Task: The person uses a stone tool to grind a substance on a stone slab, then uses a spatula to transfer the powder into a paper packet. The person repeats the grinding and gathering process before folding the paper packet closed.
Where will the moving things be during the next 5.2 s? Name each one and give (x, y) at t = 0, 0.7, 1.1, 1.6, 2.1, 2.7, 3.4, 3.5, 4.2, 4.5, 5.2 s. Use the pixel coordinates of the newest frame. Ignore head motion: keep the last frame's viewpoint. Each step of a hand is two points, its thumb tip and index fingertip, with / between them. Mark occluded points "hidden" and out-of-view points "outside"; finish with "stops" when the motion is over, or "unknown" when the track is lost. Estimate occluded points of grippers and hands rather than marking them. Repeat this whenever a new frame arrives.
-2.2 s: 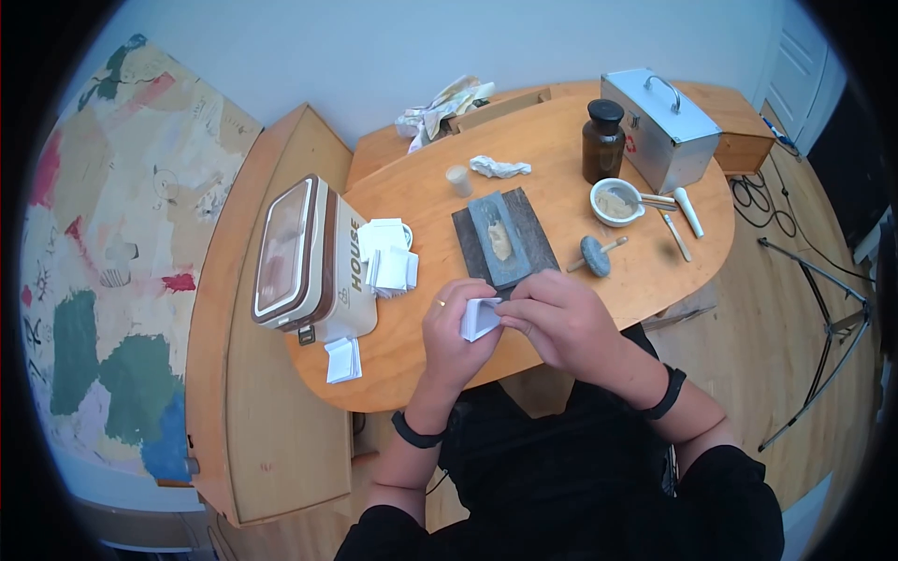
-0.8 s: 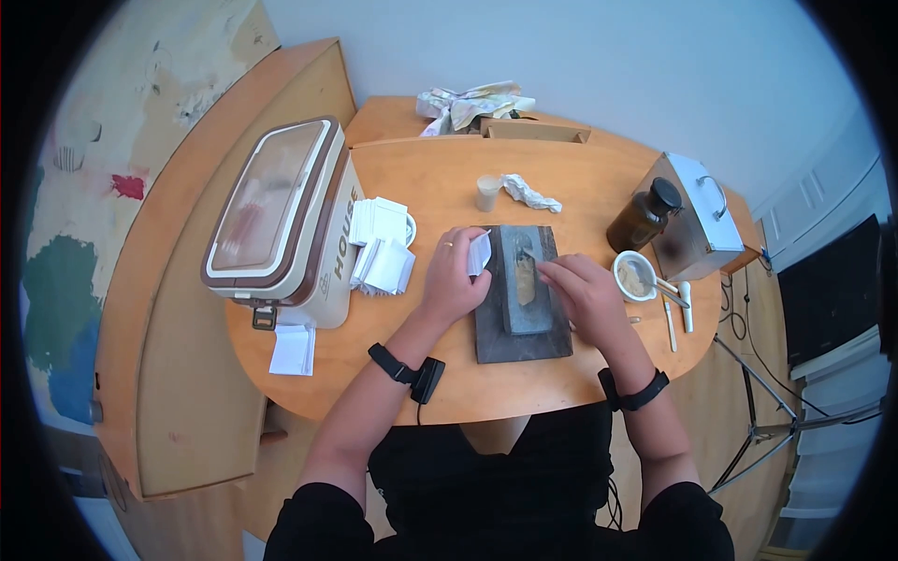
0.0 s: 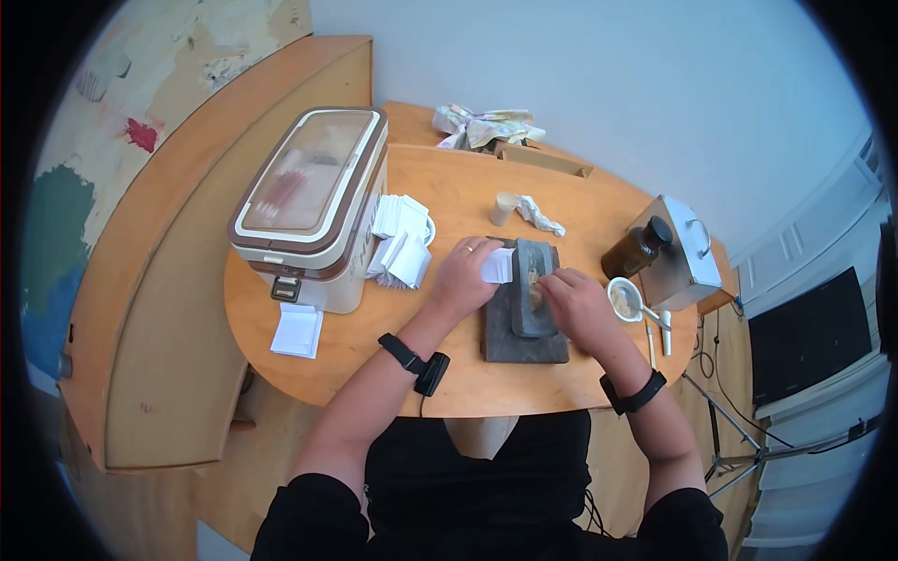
thin metal spatula: (540, 278) (543, 285) (544, 285) (542, 286) (558, 285) (572, 317) (565, 331) (564, 331) (557, 336) (555, 330) (550, 317)
left hand: (498, 272)/(501, 246) (503, 273)/(498, 245) (513, 273)/(500, 244) (516, 277)/(495, 244) (512, 273)/(495, 239) (509, 273)/(497, 231) (513, 282)/(500, 235) (513, 278)/(499, 234) (509, 282)/(503, 238) (510, 287)/(507, 238) (505, 290)/(510, 245)
right hand: (545, 291)/(546, 286) (549, 299)/(551, 290) (549, 295)/(551, 290) (548, 299)/(547, 289) (563, 298)/(563, 289) (593, 323)/(581, 314) (565, 347)/(567, 336) (568, 347)/(567, 335) (559, 358)/(562, 346) (556, 349)/(558, 337) (549, 339)/(550, 327)

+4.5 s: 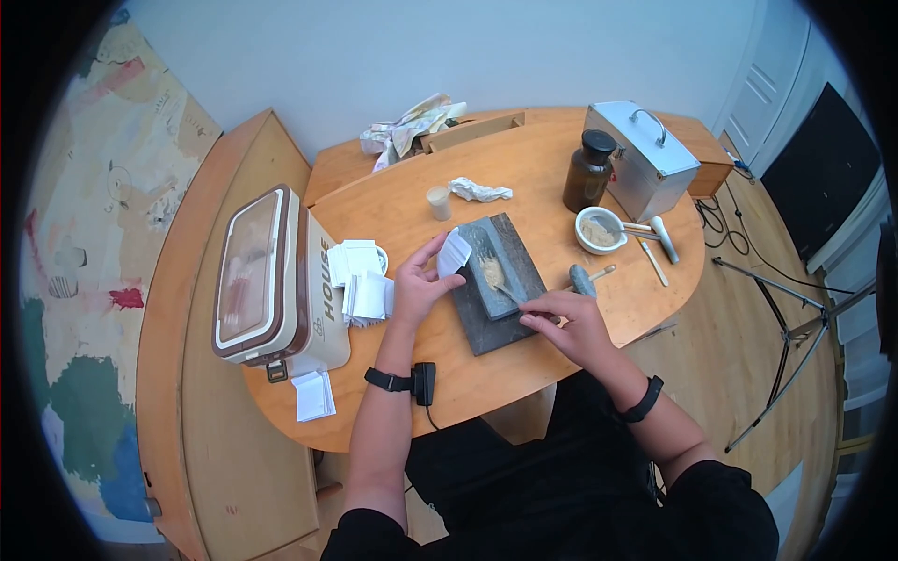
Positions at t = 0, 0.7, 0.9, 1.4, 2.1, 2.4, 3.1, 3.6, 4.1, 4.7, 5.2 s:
thin metal spatula: (516, 303) (509, 291) (509, 287) (516, 283) (496, 276) (515, 274) (512, 291) (507, 277) (492, 273) (524, 292) (507, 278)
left hand: (464, 277)/(443, 232) (463, 282)/(449, 237) (465, 284)/(453, 241) stops
right hand: (525, 321)/(523, 307) (517, 313)/(514, 300) (523, 307)/(519, 294) (530, 303)/(527, 290) (511, 295)/(502, 281) (527, 293)/(524, 280) (522, 308)/(524, 304) (520, 293)/(520, 286) (506, 287)/(502, 276) (542, 303)/(544, 297) (522, 293)/(520, 283)

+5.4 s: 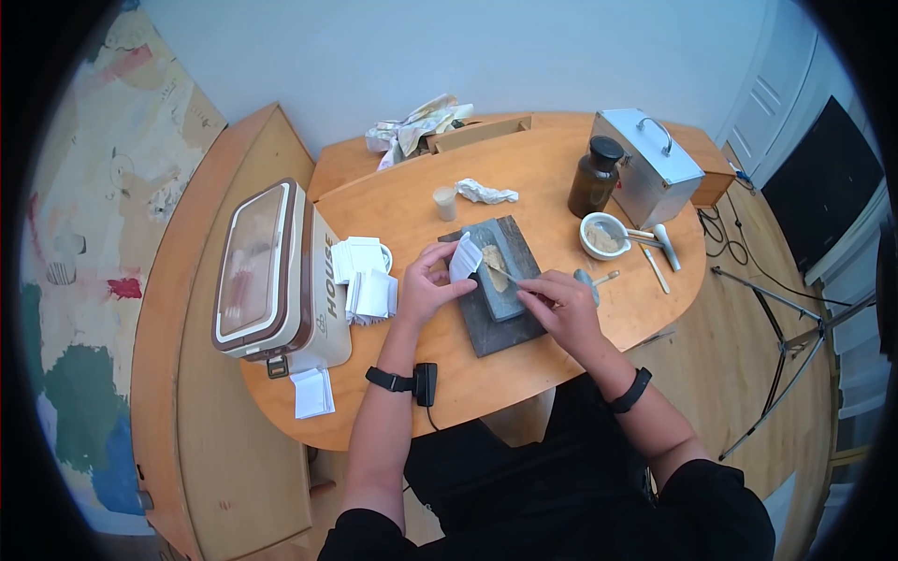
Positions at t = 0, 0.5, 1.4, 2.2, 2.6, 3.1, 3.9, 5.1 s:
thin metal spatula: (512, 279) (514, 278) (501, 281) (500, 279) (525, 294) (507, 273) (492, 274) (500, 240)
right hand: (525, 296)/(523, 283) (526, 292)/(520, 280) (516, 297)/(509, 285) (515, 301)/(508, 286) (540, 310)/(539, 299) (519, 296)/(519, 284) (510, 295)/(500, 280) (515, 269)/(507, 254)

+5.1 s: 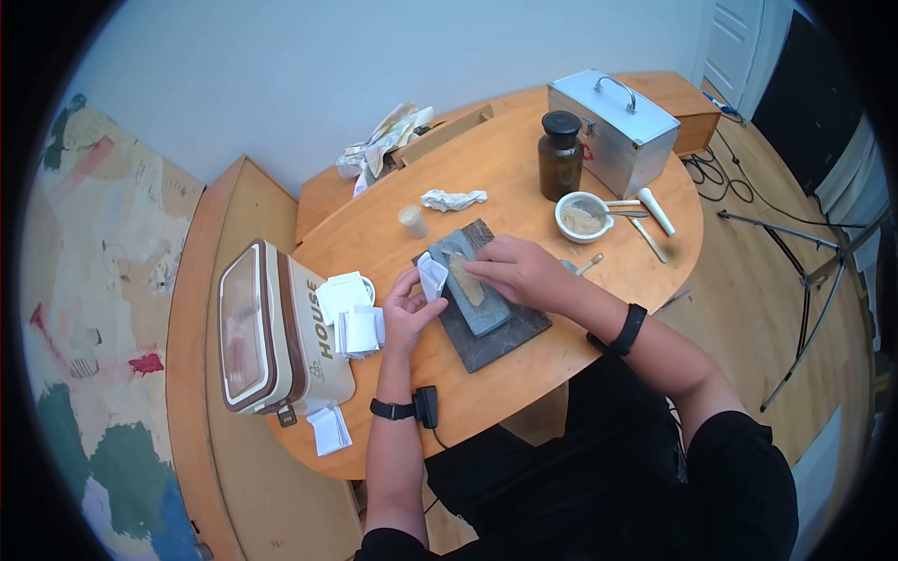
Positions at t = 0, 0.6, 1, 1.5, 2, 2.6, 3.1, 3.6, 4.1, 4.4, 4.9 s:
thin metal spatula: (459, 257) (465, 277) (468, 281) (466, 285) (453, 268) (462, 272) (466, 289) (457, 270) (466, 293) (459, 286) (456, 289)
right hand: (482, 281)/(469, 269) (488, 289)/(474, 282) (493, 287)/(474, 280) (487, 288)/(469, 282) (477, 277)/(464, 271) (483, 278)/(472, 270) (486, 288)/(471, 283) (484, 282)/(469, 276) (488, 297)/(472, 290) (486, 290)/(471, 285) (487, 296)/(468, 293)

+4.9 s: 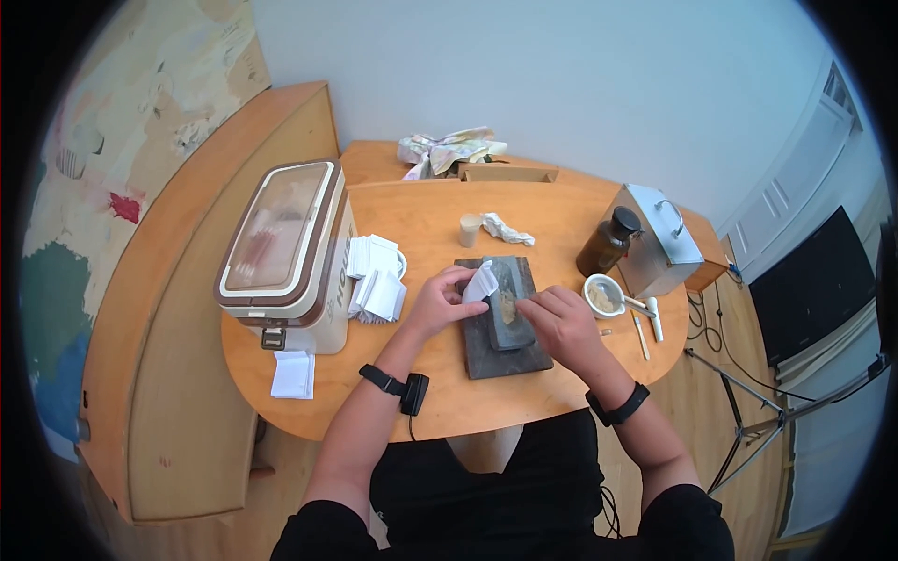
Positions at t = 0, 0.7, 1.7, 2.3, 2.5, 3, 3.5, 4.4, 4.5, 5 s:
thin metal spatula: (514, 300) (516, 295) (527, 327) (522, 329) (521, 323) (527, 306) (513, 303) (520, 301) stops
right hand: (534, 318)/(524, 308) (533, 316)/(526, 304) (542, 342)/(537, 331) (532, 346)/(531, 339) (530, 343)/(529, 333) (536, 327)/(536, 315) (524, 323)/(521, 311) (528, 321)/(529, 312) stops

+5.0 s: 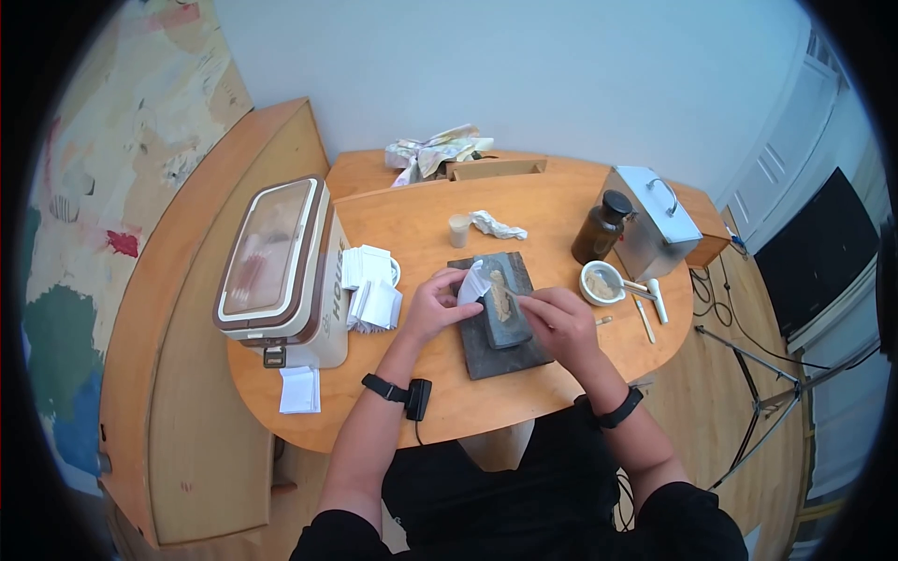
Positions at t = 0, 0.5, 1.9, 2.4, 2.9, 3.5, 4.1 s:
thin metal spatula: (514, 296) (524, 327) (522, 276) (519, 288) (518, 284) (512, 300) (512, 295)
right hand: (524, 311)/(523, 302) (534, 334)/(536, 329) (533, 288)/(533, 280) (528, 306)/(527, 300) (530, 304)/(530, 300) (524, 316)/(527, 312) (528, 311)/(533, 308)

